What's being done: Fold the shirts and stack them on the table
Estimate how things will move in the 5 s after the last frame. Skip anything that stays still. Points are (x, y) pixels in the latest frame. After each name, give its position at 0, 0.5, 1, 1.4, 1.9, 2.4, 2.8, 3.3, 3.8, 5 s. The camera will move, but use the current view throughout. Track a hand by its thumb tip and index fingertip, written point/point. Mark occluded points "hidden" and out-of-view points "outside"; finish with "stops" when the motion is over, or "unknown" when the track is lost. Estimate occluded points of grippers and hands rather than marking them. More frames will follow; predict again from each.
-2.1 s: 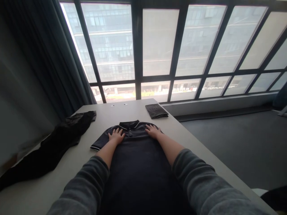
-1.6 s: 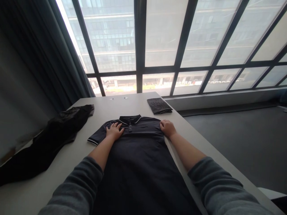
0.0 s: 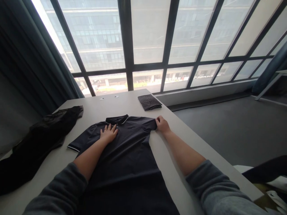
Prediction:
navy polo shirt with white trim: (124, 160) (128, 155) (127, 157) (127, 157) (126, 157) (122, 156) (120, 159) stops
right hand: (155, 120)/(156, 121) (154, 119)/(154, 113) (156, 123)/(155, 123) (151, 124)/(150, 120) (152, 125)/(155, 120) (154, 125)/(156, 120) (155, 125)/(158, 119) (155, 126)/(160, 120) (154, 130)/(157, 124) (117, 122)/(119, 117)

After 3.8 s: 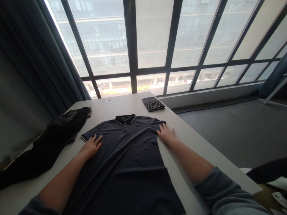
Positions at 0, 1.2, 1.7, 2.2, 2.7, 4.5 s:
left hand: (101, 143)/(101, 136) outside/(96, 195) (88, 204)/(95, 191) (112, 189)/(115, 172) (103, 205)/(109, 184) (112, 122)/(111, 119)
right hand: (157, 130)/(160, 125) (123, 122)/(125, 117) (149, 181)/(140, 166) (160, 189)/(149, 171) (161, 191)/(150, 173) (157, 124)/(159, 121)

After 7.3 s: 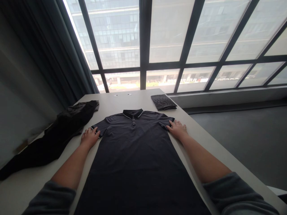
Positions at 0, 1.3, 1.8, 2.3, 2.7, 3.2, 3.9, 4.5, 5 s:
left hand: (99, 131)/(96, 127) (107, 122)/(111, 116) (120, 130)/(116, 126) (120, 120)/(114, 118) (117, 119)/(111, 116) (118, 119)/(112, 116) (106, 142)/(105, 135) (107, 138)/(108, 131) (108, 140)/(109, 133)

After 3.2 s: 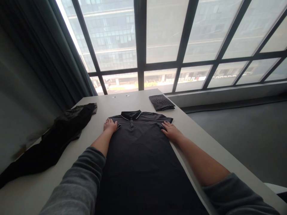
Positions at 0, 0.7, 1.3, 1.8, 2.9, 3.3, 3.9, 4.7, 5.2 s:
left hand: (116, 121)/(110, 119) (104, 146)/(104, 139) (105, 142)/(106, 134) (106, 144)/(107, 136) (103, 136)/(104, 135) (101, 136)/(102, 137) (101, 135)/(101, 137) (109, 142)/(109, 134) (111, 143)/(112, 136)
right hand: (162, 130)/(162, 124) (162, 130)/(163, 124) (162, 130)/(163, 124) (163, 128)/(164, 124) (116, 126)/(114, 123) (111, 121)/(110, 118) (109, 122)/(110, 117) (111, 145)/(107, 138) (134, 133)/(133, 127)

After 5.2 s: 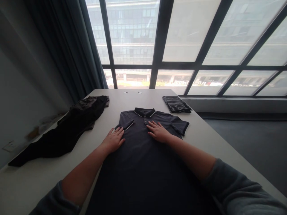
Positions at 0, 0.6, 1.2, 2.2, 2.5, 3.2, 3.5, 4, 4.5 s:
left hand: (124, 139)/(125, 131) (126, 139)/(127, 132) (125, 139)/(127, 132) (125, 139)/(127, 132) (125, 139)/(126, 132) (161, 119)/(159, 119) (163, 119)/(163, 118) (169, 120)/(168, 115) (170, 133)/(166, 125)
right hand: (148, 132)/(147, 125) (182, 126)/(183, 122) (180, 122)/(182, 115) (170, 131)/(165, 127) (177, 133)/(173, 128) (180, 130)/(179, 130) (180, 131)/(177, 129) (180, 132)/(177, 132) (180, 129)/(175, 128)

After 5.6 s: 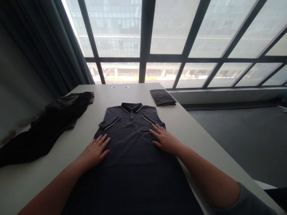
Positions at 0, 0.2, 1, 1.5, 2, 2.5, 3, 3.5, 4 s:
left hand: (108, 150)/(110, 139) (109, 148)/(111, 137) (109, 147)/(111, 137) (110, 147)/(111, 136) (110, 147)/(111, 136) (107, 155)/(110, 143) (95, 192)/(100, 172) (91, 204)/(100, 184) (136, 135)/(133, 126)
right hand: (152, 143)/(149, 131) (150, 145)/(145, 134) (150, 145)/(145, 134) (150, 146)/(146, 134) (150, 146)/(146, 134) (151, 150)/(147, 139) (164, 162)/(157, 148) (169, 163)/(163, 149) (146, 139)/(143, 130)

